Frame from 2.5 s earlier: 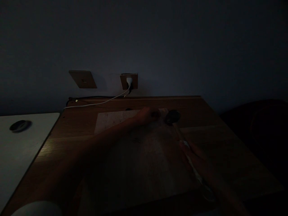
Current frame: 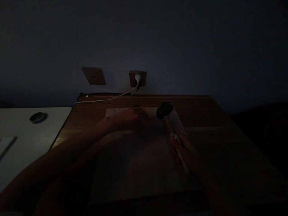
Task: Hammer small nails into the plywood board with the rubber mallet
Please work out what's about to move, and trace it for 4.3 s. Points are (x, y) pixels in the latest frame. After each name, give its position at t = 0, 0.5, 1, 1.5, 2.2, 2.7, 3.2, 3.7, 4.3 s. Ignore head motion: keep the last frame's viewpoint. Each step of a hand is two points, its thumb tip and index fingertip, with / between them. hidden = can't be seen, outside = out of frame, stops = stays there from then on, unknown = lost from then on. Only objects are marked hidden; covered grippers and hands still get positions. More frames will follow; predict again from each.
rubber mallet with white grip: (176, 137) (179, 139) (176, 139) (169, 136) (173, 139) (172, 138) (164, 136) (168, 135) (171, 144)
left hand: (142, 122)/(149, 122) (148, 120)/(152, 119) (151, 117)/(153, 117) (148, 118)/(150, 110) (144, 128)/(147, 130) (142, 117)/(145, 117) (144, 117)/(147, 109) (156, 141)/(157, 140) (136, 116)/(141, 116)
right hand: (169, 136)/(168, 138) (173, 138)/(170, 134) (170, 137)/(167, 137) (162, 137)/(162, 139) (167, 138)/(168, 142) (166, 138)/(167, 143) (158, 136)/(158, 138) (160, 135)/(161, 136) (163, 136)/(161, 137)

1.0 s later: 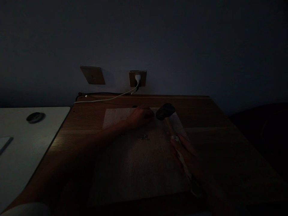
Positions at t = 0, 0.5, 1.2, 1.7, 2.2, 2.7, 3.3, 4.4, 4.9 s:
rubber mallet with white grip: (176, 139) (169, 136) (173, 139) (172, 138) (164, 136) (168, 135) (171, 145) (156, 134) (161, 134)
left hand: (151, 118)/(153, 117) (148, 119)/(149, 110) (143, 128)/(147, 131) (142, 117)/(145, 117) (144, 117)/(147, 109) (156, 141)/(157, 140) (136, 116)/(141, 116) (135, 119)/(136, 113) (145, 143)/(146, 143)
right hand: (171, 138)/(167, 137) (162, 137)/(162, 139) (167, 138)/(168, 143) (166, 138)/(167, 144) (158, 137)/(158, 138) (160, 136)/(161, 136) (163, 136)/(161, 137) (146, 131)/(148, 132) (151, 130)/(153, 133)

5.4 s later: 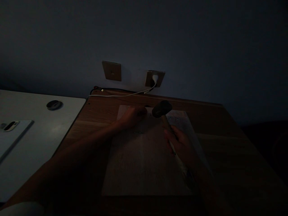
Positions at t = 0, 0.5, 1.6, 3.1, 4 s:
rubber mallet with white grip: (172, 136) (166, 134) (169, 136) (158, 133) (163, 135)
left hand: (142, 116)/(146, 116) (143, 117)/(148, 109) (135, 115)/(141, 115) (137, 116)/(141, 108) (128, 117)/(131, 119)
right hand: (163, 130)/(164, 136) (157, 130)/(158, 134) (160, 131)/(162, 137) (149, 131)/(150, 134) (154, 132)/(155, 136)

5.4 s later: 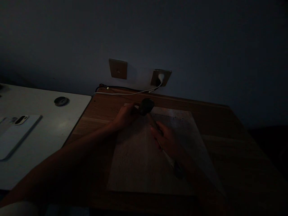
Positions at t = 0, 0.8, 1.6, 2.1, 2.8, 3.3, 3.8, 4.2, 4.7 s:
plywood board: (161, 145) (161, 145) (162, 148) (219, 146) (179, 138) (161, 136) stops
rubber mallet with white grip: (159, 131) (192, 157) (174, 147) (174, 147) (174, 147) (167, 139) (183, 146) (186, 145) (186, 145)
left hand: (136, 115)/(140, 106) (138, 115)/(140, 107) (118, 152)/(132, 140) (189, 153)/(191, 138) (139, 131)/(148, 123) (120, 136)/(122, 124) (117, 136)/(124, 126) (135, 112)/(138, 106) (142, 98)/(140, 102)
right hand: (150, 128)/(151, 132) (189, 142)/(183, 150) (196, 173)/(190, 161) (269, 170)/(264, 162) (238, 186)/(221, 172) (168, 144)/(157, 139) (186, 151)/(172, 150) (186, 115)/(183, 116) (176, 112)/(173, 114)

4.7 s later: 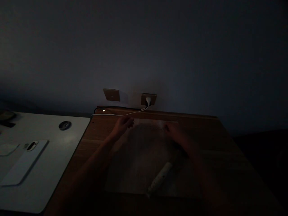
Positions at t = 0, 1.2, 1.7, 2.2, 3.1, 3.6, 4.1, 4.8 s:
bunch of small nails: hidden hidden hidden hidden (141, 146) (146, 147) (148, 151) (140, 147)
left hand: (134, 119)/(132, 123) (139, 128)/(141, 127) (139, 122)/(139, 126) unknown
right hand: (166, 128)/(164, 130) (152, 128)/(148, 129) (152, 124)/(147, 124) (142, 135)/(136, 135) (147, 128)/(143, 128) (168, 147)/(165, 147) (183, 156)/(180, 155) (173, 159)/(170, 158)

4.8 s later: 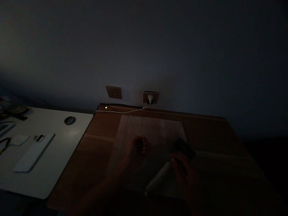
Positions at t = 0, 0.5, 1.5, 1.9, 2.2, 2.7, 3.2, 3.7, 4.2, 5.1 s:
plywood board: (152, 152) (152, 152) (152, 152) (152, 152) (152, 152) (152, 152) (152, 152) (152, 152) (148, 153) (111, 151)
rubber mallet with white grip: (171, 162) (171, 162) (171, 162) (171, 162) (171, 162) (171, 162) (168, 154) stops
bunch of small nails: (140, 145) (139, 144) hidden hidden hidden (152, 140) stops
left hand: (144, 137)/(142, 142) (143, 134)/(140, 139) (154, 137)/(150, 146) (158, 146)/(159, 142) (152, 151)/(155, 133) (111, 158)/(111, 143) (116, 161)/(116, 145) (112, 159)/(114, 146) (112, 155)/(112, 149) (72, 148)/(69, 149)
right hand: (173, 159)/(170, 158) (163, 159)/(160, 158) (163, 159)/(159, 158) (167, 161)/(163, 160) (179, 162)/(176, 161) (177, 158)/(183, 151) (167, 147)/(169, 143) (184, 154)/(187, 153) (182, 159)/(186, 155) (144, 154)/(147, 150)

